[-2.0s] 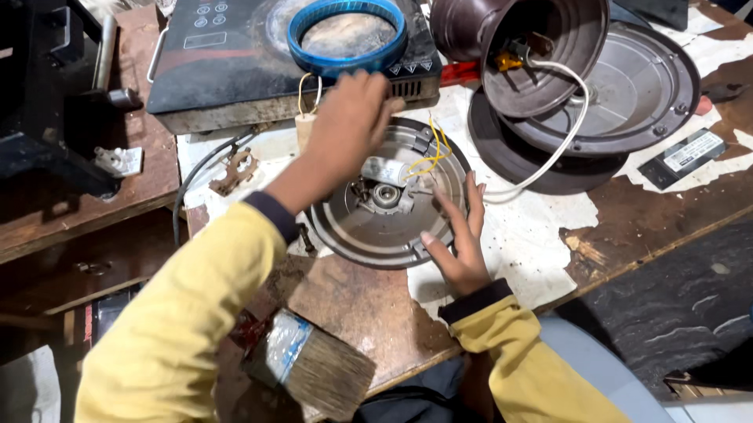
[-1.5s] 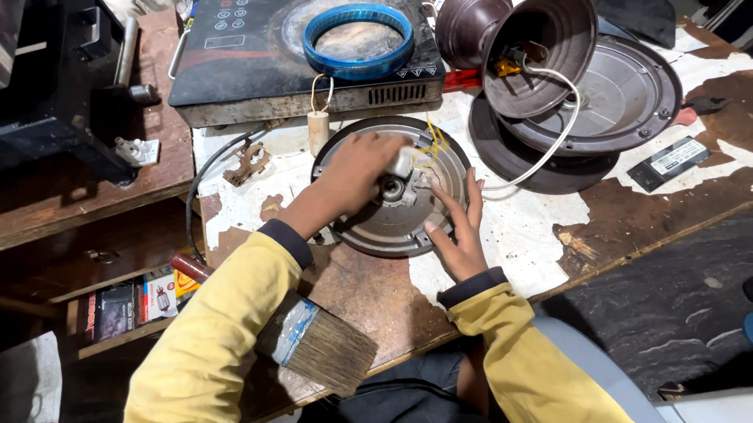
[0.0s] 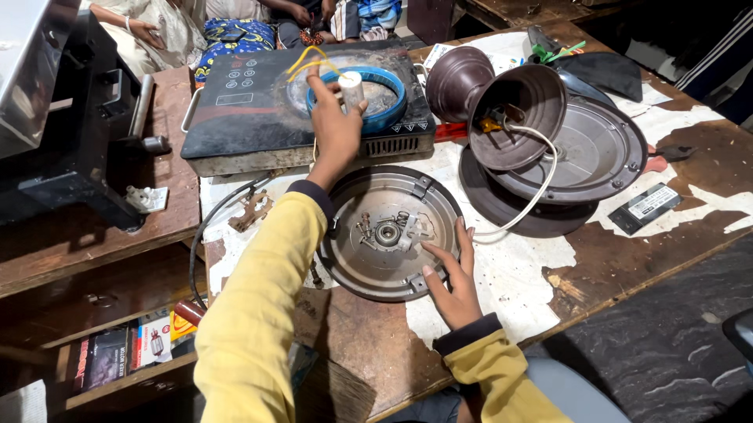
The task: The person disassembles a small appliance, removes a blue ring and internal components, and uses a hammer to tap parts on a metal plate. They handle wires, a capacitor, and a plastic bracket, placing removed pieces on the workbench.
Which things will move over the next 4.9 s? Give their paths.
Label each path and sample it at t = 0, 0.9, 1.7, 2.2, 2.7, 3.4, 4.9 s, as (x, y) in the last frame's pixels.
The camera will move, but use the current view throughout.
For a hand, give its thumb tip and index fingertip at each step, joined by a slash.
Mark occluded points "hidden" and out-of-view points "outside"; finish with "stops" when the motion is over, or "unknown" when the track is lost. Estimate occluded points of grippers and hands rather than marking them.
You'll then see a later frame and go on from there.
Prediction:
white capacitor with yellow wires: (352, 90) (358, 105) stops
translucent white plastic bracket: (412, 231) (412, 231) (412, 231) (422, 238) (433, 244) (438, 245) (432, 246)
left hand: (365, 98)/(316, 53) (397, 214)/(389, 187) (394, 243)/(399, 204) (400, 233)/(415, 195) (415, 232)/(428, 194) (405, 240)/(430, 218) (412, 253)/(443, 196)
right hand: (426, 270)/(423, 248) (429, 269)/(427, 245) (447, 267)/(458, 241) (427, 253)/(448, 223) (445, 251)/(455, 235) (439, 257)/(444, 254) (433, 261)/(447, 269)

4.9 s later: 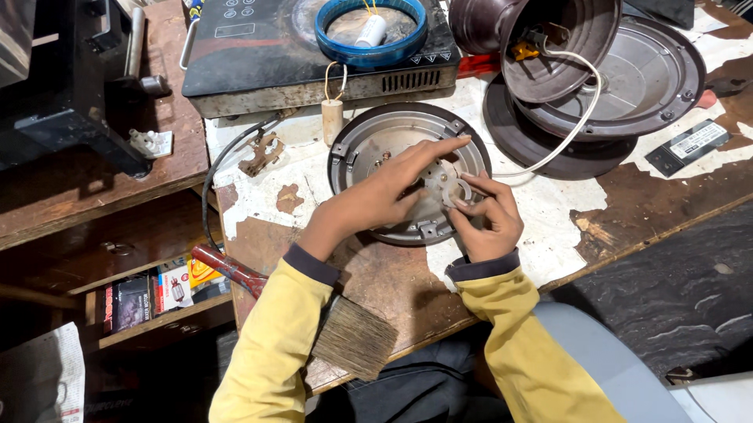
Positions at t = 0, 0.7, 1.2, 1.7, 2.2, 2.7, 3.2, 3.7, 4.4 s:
translucent white plastic bracket: (452, 189) (449, 192) (448, 188) (442, 190) (435, 193) (432, 194) (436, 189) (441, 185) (446, 181)
red-handled paintbrush: (320, 321) (320, 321) (320, 321) (320, 321) (307, 294) (308, 275) (345, 175) (312, 182) (204, 180)
left hand: (430, 198)/(466, 134) (438, 181)/(456, 134) (441, 180)/(453, 125) (306, 285)/(232, 254) (314, 273)/(226, 243) (315, 249)/(228, 220) (367, 141)/(305, 117) (353, 139)/(291, 114) (254, 176)/(219, 151)
right hand: (450, 207)/(464, 215) (450, 208)/(461, 205) (457, 202)/(462, 185) (453, 205)/(462, 206) (445, 212)/(457, 210) (443, 210)/(452, 204) (447, 208)/(453, 207) (453, 202)/(464, 200) (457, 199)/(468, 199)

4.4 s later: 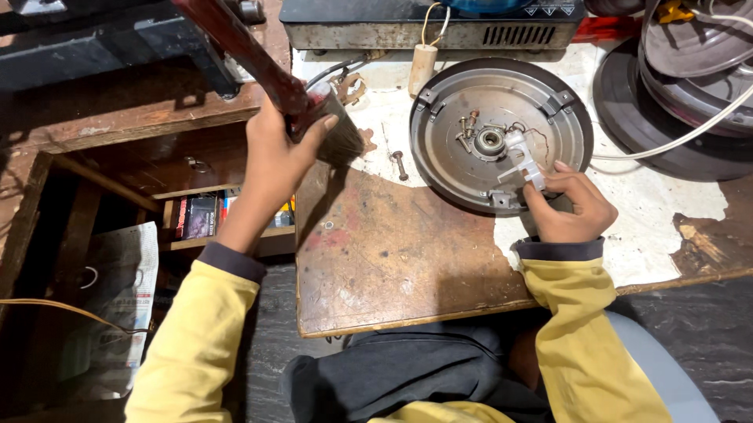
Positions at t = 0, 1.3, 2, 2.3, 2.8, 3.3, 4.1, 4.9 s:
translucent white plastic bracket: (522, 162) (547, 135) (549, 133) (559, 124) (555, 124) (557, 123) (555, 127) (552, 128)
red-handled paintbrush: (296, 100) (324, 180) (233, 181) (284, 165) (137, 218) (205, 244) (226, 257) (136, 285)
left hand: (329, 119)/(301, 87) (388, 151)/(344, 132) (291, 130)/(238, 122) (349, 130)/(294, 121) (204, 191)/(132, 172) (289, 162)/(209, 142) (292, 205)/(220, 183) (181, 240)/(95, 247)
right hand: (531, 184)/(544, 185) (559, 165)/(564, 160) (566, 166)/(570, 159) (573, 159)/(580, 156) (558, 150)/(570, 149) (572, 156)/(580, 155) (564, 158)/(574, 158) (559, 157)/(567, 155)

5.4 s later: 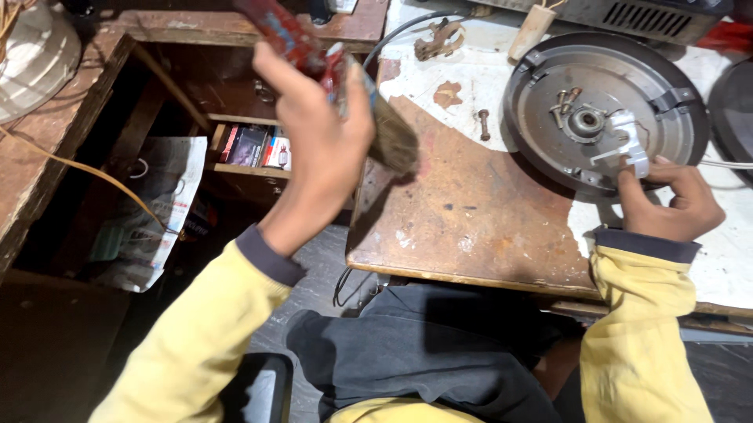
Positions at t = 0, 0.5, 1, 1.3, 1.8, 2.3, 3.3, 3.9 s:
translucent white plastic bracket: (627, 143) (614, 148) (607, 152) (606, 152) (604, 155) (612, 149) stops
red-handled paintbrush: (329, 73) (420, 52) (425, 45) (436, 45) (441, 7) (453, 66) (250, 157) (329, 45)
left hand: (349, 67)/(285, 31) (432, 53)/(377, 11) (440, 40)/outside (450, 52)/(396, 8) (456, 12)/outside (473, 71)/(422, 36) (275, 163)/(213, 125) (346, 44)/(282, 17)
right hand: (632, 179)/(639, 181) (617, 178)/(627, 181) (612, 182)/(622, 183) (611, 181)/(621, 182) (610, 182)/(619, 184) (614, 180)/(624, 186) stops

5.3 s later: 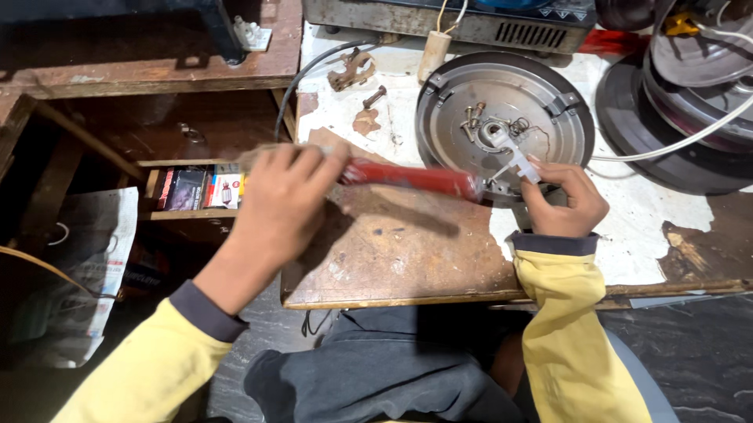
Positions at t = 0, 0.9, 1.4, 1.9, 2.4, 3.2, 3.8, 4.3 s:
translucent white plastic bracket: (513, 159) (505, 167) (502, 181) (507, 181) (505, 181) (473, 99) (433, 22) outside
red-handled paintbrush: (335, 168) (418, 231) (400, 221) stops
left hand: (323, 185)/(342, 143) (391, 258)/(428, 224) (449, 199)/(482, 155) (456, 191)/(498, 161) (458, 190)/(495, 158) (429, 137)/(458, 90) (399, 63)/(410, 25) (393, 13)/outside
right hand: (527, 177)/(536, 172) (520, 185)/(527, 181) (511, 193)/(519, 185) (510, 195)/(518, 185) (510, 193)/(518, 183) (503, 189)/(513, 178) (507, 190)/(515, 186) (509, 194)/(517, 189)

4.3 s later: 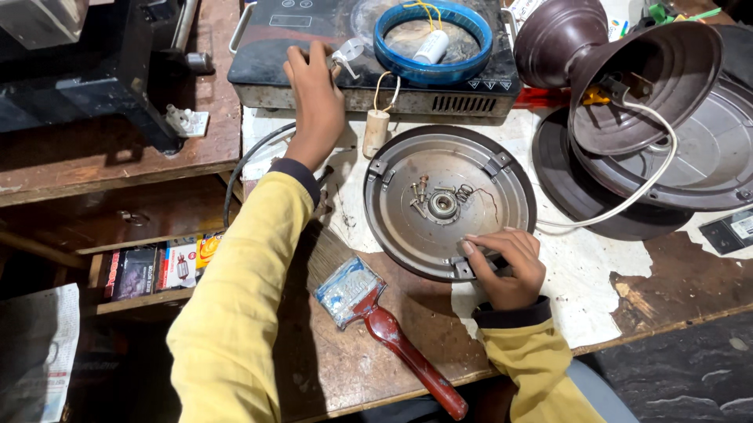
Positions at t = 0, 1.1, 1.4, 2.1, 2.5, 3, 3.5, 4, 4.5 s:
brown broken bracket: (294, 158) (294, 158) (304, 150) (299, 141) (296, 136) (286, 132) (288, 132) (287, 133) hidden
left hand: (331, 75)/(329, 56) (297, 153)/(300, 126) (297, 166)/(303, 134) (304, 160)/(309, 133) (291, 150)/(291, 117) (280, 161)/(294, 138) (284, 161)/(290, 149) (282, 164)/(291, 144) (377, 175)/(396, 141)
right hand: (467, 244)/(474, 240) (472, 235)/(480, 228) (472, 234)/(480, 227) (469, 232)/(475, 228) (468, 231)/(475, 227) (466, 231)/(472, 227) (464, 231)/(470, 228) stops

